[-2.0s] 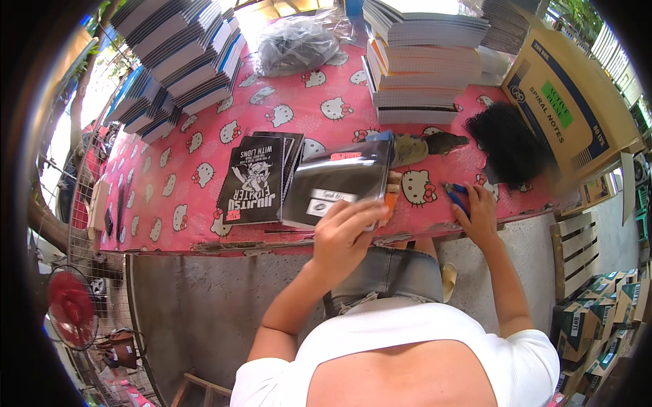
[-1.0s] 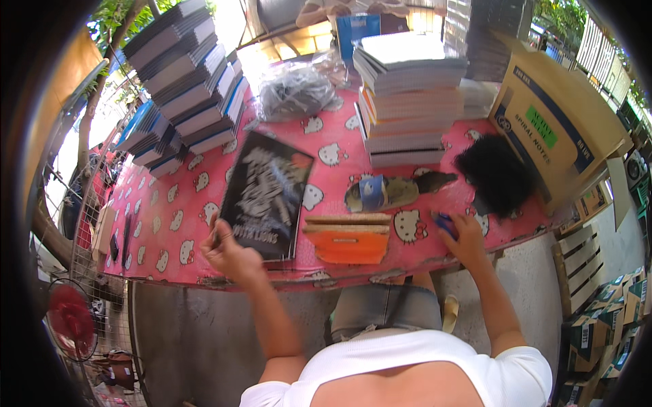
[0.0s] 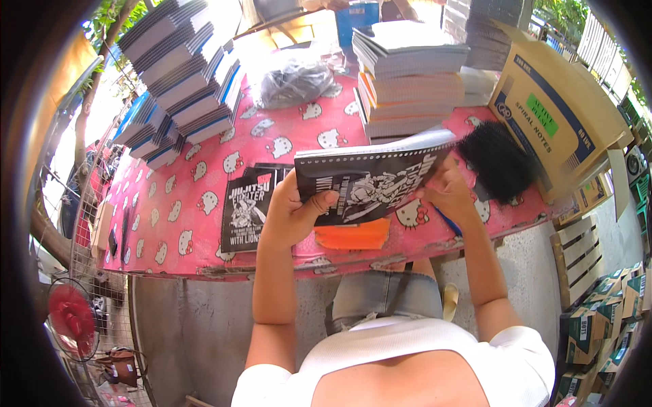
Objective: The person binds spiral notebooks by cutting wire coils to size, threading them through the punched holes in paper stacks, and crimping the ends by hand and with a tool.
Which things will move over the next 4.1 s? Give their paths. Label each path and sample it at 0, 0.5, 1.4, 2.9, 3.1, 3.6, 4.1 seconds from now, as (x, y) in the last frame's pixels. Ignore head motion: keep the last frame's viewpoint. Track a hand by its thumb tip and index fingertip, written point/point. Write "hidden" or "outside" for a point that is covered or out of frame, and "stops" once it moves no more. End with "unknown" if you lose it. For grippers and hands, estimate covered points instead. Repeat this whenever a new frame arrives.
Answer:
black Jiujitsu notebook: (373, 183) (348, 206) (344, 205) stops
black spiral wire coil: hidden hidden (433, 196) (446, 190) (440, 198) stops
left hand: (332, 189)/(324, 168) (367, 192)/(345, 152) (394, 198)/(390, 190) (390, 202)/(384, 192) (392, 204)/(386, 194) (392, 205)/(386, 195) (385, 204)/(381, 193)
right hand: (419, 182)/(424, 163) (394, 225)/(395, 210) (412, 196)/(412, 185) (433, 186)/(435, 174) (415, 204)/(413, 188) (413, 198)/(404, 194) (405, 205)/(408, 191)

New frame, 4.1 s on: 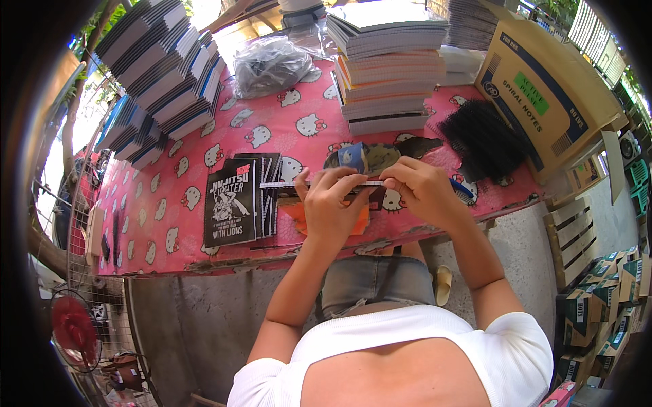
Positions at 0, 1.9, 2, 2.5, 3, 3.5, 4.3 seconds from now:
blue-handled cutting pliers: (459, 189) (459, 189) (459, 189) (459, 189) (440, 190) (374, 243) (431, 191)
worn blue-strapped sandal: (363, 158) (327, 139) (316, 154) (341, 142) (377, 158) stops
black Jiujitsu notebook: (322, 192) (332, 190) (330, 188) (330, 186) (297, 191) (315, 193) (196, 208)
black spiral wire coil: (420, 181) (360, 173) (350, 175) (339, 173) (344, 194) (356, 190) (193, 203)
left hand: (366, 186)/(361, 175) (308, 187)/(284, 174) (301, 186)/(275, 167) (278, 181)/(271, 167) (347, 236)/(332, 229) (350, 229)/(343, 223) (125, 177)/(131, 185)
right hand: (386, 187)/(389, 172) (349, 160)/(330, 133) (345, 151)/(331, 131) (366, 155)/(357, 131) (440, 196)/(452, 176) (382, 254)/(380, 226) (421, 101)/(423, 81)

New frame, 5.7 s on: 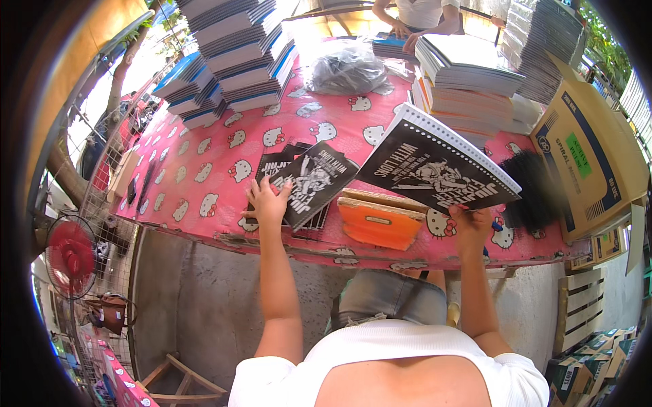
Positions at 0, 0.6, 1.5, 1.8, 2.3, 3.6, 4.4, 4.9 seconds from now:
worn blue-strapped sandal: (437, 183) (437, 183) (437, 183) (437, 183) (437, 183) (430, 182) (475, 188) (416, 178)
black Jiujitsu notebook: (311, 183) (286, 182) stops
black Jiujitsu notebook: (436, 168) (398, 208) (386, 201) (390, 204) (388, 204) (392, 208) stops
black spiral wire coil: hidden hidden (497, 178) (480, 215) (476, 213) (463, 220) (450, 216) (435, 209)
left hand: (292, 185)/(266, 176) (343, 171)/(319, 149) (427, 209)/(428, 187) (432, 209)/(427, 200) (433, 210)/(431, 197) (426, 219)/(420, 202) (403, 210)/(393, 192) (385, 205)/(374, 187)
right hand: (448, 207)/(458, 192) (421, 235)/(430, 212) (492, 183)/(490, 177) (455, 214)/(455, 202) (447, 214)/(444, 210) (447, 197)/(449, 179) (449, 205)/(445, 178) (430, 193)/(421, 169)

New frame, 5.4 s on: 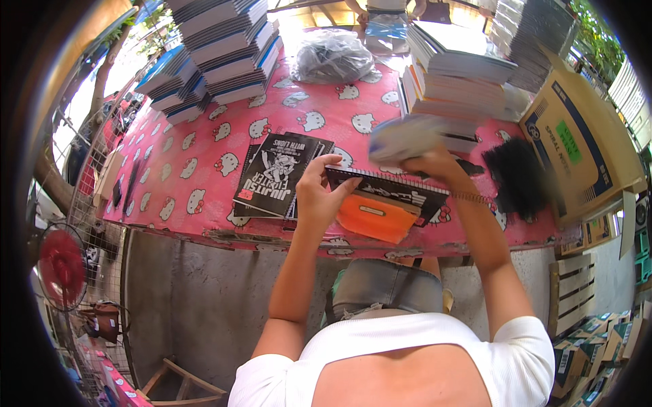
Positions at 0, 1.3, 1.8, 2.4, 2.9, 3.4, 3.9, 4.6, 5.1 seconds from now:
blue-handled cutting pliers: hidden (434, 239) (415, 238) (502, 206) stops
worn blue-strapped sandal: (407, 139) (420, 166) stops
black Jiujitsu notebook: (386, 193) (351, 185) (347, 180) (267, 176) stops
black Jiujitsu notebook: (461, 40) (461, 40) (461, 40) (461, 40) (459, 49) (414, 165) (375, 199) (379, 193) (383, 195)
black spiral wire coil: (413, 184) (397, 188) (383, 183) hidden hidden hidden hidden hidden hidden
black spiral wire coil: hidden hidden hidden hidden hidden hidden hidden (490, 167) (473, 207)
left hand: (359, 181)/(340, 158) (391, 224)/(381, 220) (349, 200)/(343, 209) (275, 167)/(244, 161) (368, 117)/(372, 115) (370, 161)/(366, 137) (364, 213)/(322, 178) (429, 201)/(428, 179) (430, 204)/(428, 195)
right hand: (396, 168)/(387, 143) (429, 249)/(434, 223) (422, 237)/(409, 228) (471, 82)/(476, 62) (449, 82)/(441, 75) (442, 197)/(452, 184) (405, 235)/(431, 194) (482, 177)/(479, 169) (455, 204)/(452, 191)

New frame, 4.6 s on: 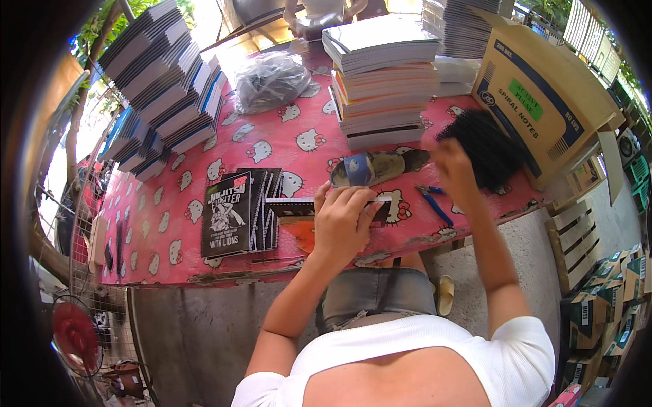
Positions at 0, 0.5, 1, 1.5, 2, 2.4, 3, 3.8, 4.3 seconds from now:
worn blue-strapped sandal: (368, 169) (368, 169) (368, 169) (368, 169) (368, 169) (368, 169) (368, 169) (367, 156) (374, 175)
black spiral wire coil: (443, 151) (427, 199) (424, 198) (424, 197) (409, 200) (400, 204) (398, 203) (410, 194) (393, 203)
left hand: (377, 205)/(372, 184) (379, 209)/(374, 200) (381, 207)/(375, 198) (370, 206)/(362, 193) (371, 209)/(365, 199) (369, 210)/(360, 191) (373, 210)/(359, 188) (364, 203)/(350, 195) (364, 206)/(346, 192)
right hand: (438, 164)/(431, 156) (407, 201)/(400, 189) (404, 197)/(396, 192) (389, 203)/(394, 189) (384, 205)/(389, 197) (378, 206)/(384, 199) (370, 207)/(380, 196) (384, 179)/(389, 157) (392, 180)/(381, 155)

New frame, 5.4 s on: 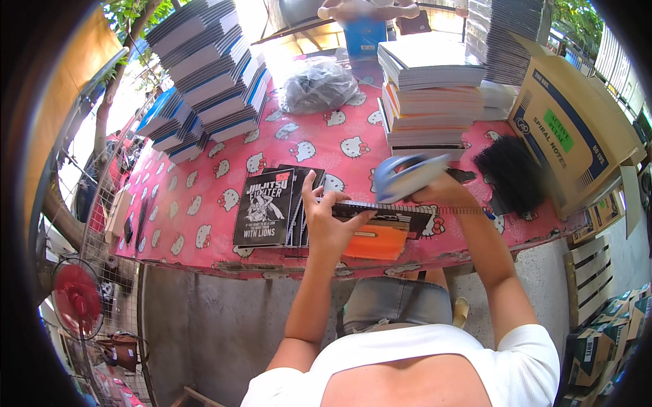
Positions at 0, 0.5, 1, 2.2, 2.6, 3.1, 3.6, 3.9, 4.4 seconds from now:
blue-handled cutting pliers: (488, 215) (488, 215) (488, 215) (419, 252) (453, 224) (476, 227) stops
worn blue-strapped sandal: (410, 176) (370, 179) (353, 173) (414, 179) stops
black Jiujitsu notebook: (378, 217) (374, 212) (377, 212) (353, 211) (346, 188) (249, 209) (268, 208) stops
black Jiujitsu notebook: (431, 52) (431, 52) (431, 52) (431, 52) (431, 52) (431, 52) (431, 52) (430, 53) (399, 186)
black spiral wire coil: (418, 209) (397, 203) (387, 201) (395, 215) (351, 184) (263, 209) hidden hidden hidden
left hand: (368, 211)/(346, 198) (350, 208)/(327, 188) (325, 208)/(317, 192) (386, 248)/(382, 242) (333, 201)/(317, 195) (254, 119)/(246, 131) (323, 182)/(301, 157) (350, 134)/(357, 130) (345, 185)/(342, 172)
right hand: (410, 195)/(392, 173) (389, 191)/(373, 175) (375, 187)/(361, 169) (415, 271)/(420, 246) (442, 229)/(446, 220) (425, 206)/(437, 172) (439, 112)/(443, 83) (419, 82)/(407, 67) (424, 215)/(424, 202)

